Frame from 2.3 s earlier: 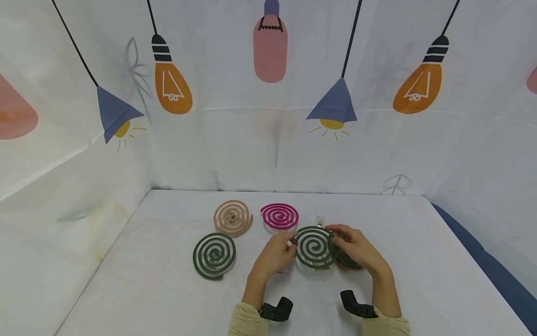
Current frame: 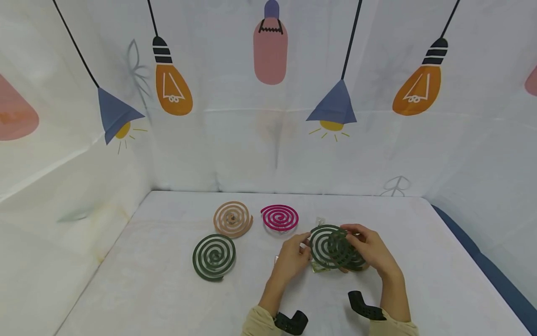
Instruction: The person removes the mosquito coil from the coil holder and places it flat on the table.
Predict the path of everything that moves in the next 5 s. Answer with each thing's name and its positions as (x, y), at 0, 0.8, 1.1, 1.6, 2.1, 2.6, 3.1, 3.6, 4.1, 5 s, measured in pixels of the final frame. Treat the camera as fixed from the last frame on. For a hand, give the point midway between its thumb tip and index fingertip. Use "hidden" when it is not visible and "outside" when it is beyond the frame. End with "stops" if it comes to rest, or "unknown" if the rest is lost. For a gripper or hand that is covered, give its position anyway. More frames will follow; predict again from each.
dark green mosquito coil: (330, 246) (334, 245) (336, 246) (339, 245) (342, 246) (345, 247) stops
left hand: (312, 243) (316, 244) (318, 245) (321, 246) (325, 249) (331, 254) (333, 255) (335, 256) stops
right hand: (347, 234) (352, 231) (354, 233) (358, 233) (363, 237) (365, 238) stops

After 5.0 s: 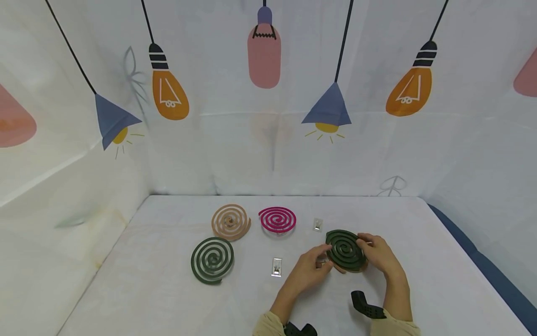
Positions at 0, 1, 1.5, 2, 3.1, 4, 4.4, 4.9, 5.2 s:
left hand: (334, 258) (285, 226) (264, 225) (264, 227) (267, 231) (264, 230) stops
right hand: (362, 241) (352, 226) (323, 224) (304, 225) (297, 229) (295, 230) (295, 231) (298, 228) (300, 227)

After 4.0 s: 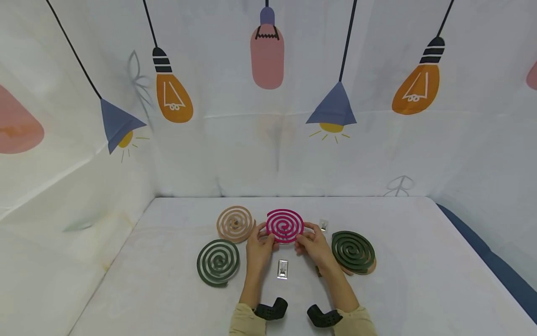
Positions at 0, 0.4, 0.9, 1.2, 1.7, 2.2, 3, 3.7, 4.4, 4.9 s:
magenta mosquito coil: (284, 226) (284, 225) (286, 224) (288, 224) (292, 223) (294, 227) (300, 229) (303, 229) (307, 230) (309, 231)
left hand: (270, 231) (269, 231) (270, 229) (271, 228) (274, 229) (275, 228) (282, 230) (286, 230) (290, 232) (292, 232)
right hand: (301, 232) (301, 232) (303, 230) (306, 229) (310, 227) (312, 227) (319, 227) (322, 227) (326, 226) (328, 226)

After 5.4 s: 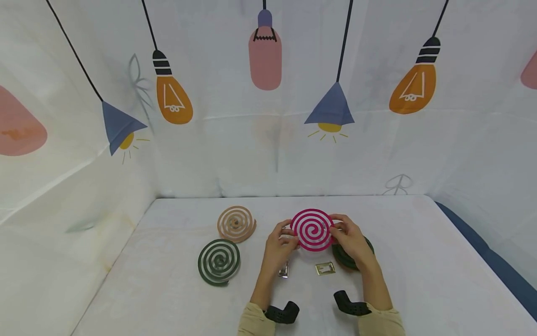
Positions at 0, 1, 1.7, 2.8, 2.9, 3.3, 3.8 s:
magenta mosquito coil: (312, 230) (318, 231) (320, 232) (324, 234) (325, 234) (328, 234) (330, 234)
left hand: (296, 232) (303, 235) (305, 236) (309, 236) (310, 236) (313, 237) (315, 238)
right hand: (332, 225) (338, 226) (339, 227) (343, 228) (344, 228) (346, 228) (349, 229)

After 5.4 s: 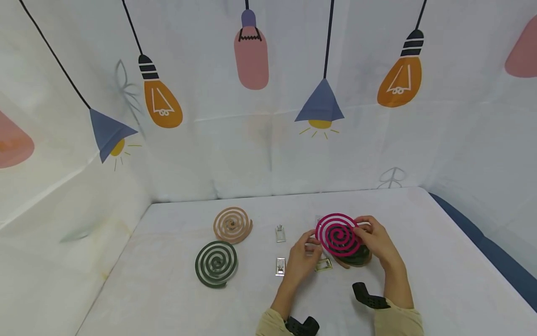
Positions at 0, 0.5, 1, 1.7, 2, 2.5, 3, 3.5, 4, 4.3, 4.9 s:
magenta mosquito coil: (339, 234) (343, 236) (346, 240) stops
left hand: (321, 243) (325, 246) (328, 248) (329, 250) (330, 251) (329, 249) (327, 247) (319, 240) (302, 228) (287, 225) (264, 224)
right hand: (358, 227) (361, 229) (365, 230) (366, 232) (366, 232) (366, 232) (366, 228) (356, 220) (344, 217) (328, 221) (302, 228)

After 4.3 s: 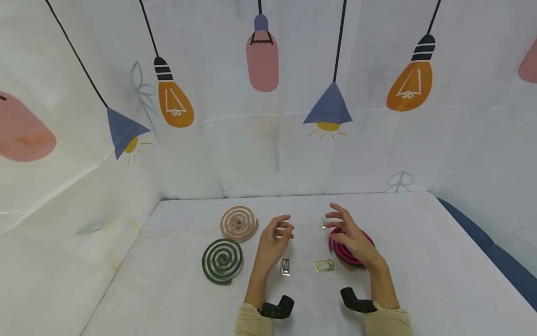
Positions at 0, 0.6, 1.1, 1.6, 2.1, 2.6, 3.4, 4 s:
left hand: (293, 225) (270, 224) (258, 225) (245, 227) (231, 231) (220, 234) (209, 244) (212, 247)
right hand: (334, 223) (308, 229) (295, 231) (282, 236) (267, 241) (255, 246) (244, 250) (239, 256)

